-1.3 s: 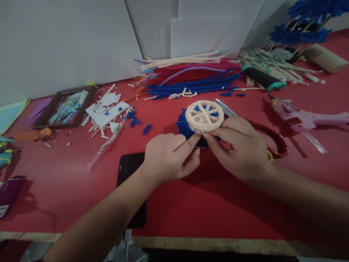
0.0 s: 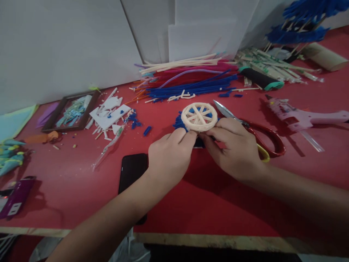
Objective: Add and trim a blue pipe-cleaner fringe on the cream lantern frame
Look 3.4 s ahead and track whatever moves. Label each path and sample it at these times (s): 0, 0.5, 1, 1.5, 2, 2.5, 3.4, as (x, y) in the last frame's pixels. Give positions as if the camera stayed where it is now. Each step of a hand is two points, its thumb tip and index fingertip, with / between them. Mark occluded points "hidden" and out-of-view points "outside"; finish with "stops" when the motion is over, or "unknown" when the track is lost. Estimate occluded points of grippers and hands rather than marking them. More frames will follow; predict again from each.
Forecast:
cream lantern frame with blue fringe: (198, 125) (198, 125) (198, 126) (200, 125) (200, 124) (198, 126) (202, 132)
left hand: (186, 137)/(190, 140) (187, 134)/(190, 140) (183, 133)/(184, 132) (199, 138)/(195, 137) (197, 135)/(196, 134) (203, 152)/(176, 115) (199, 145)/(181, 118)
right hand: (202, 133)/(202, 141) (202, 133)/(201, 140) (203, 134)/(198, 138) (215, 133)/(209, 136) (227, 135)/(222, 141) (219, 124)/(219, 103) (216, 142)/(202, 129)

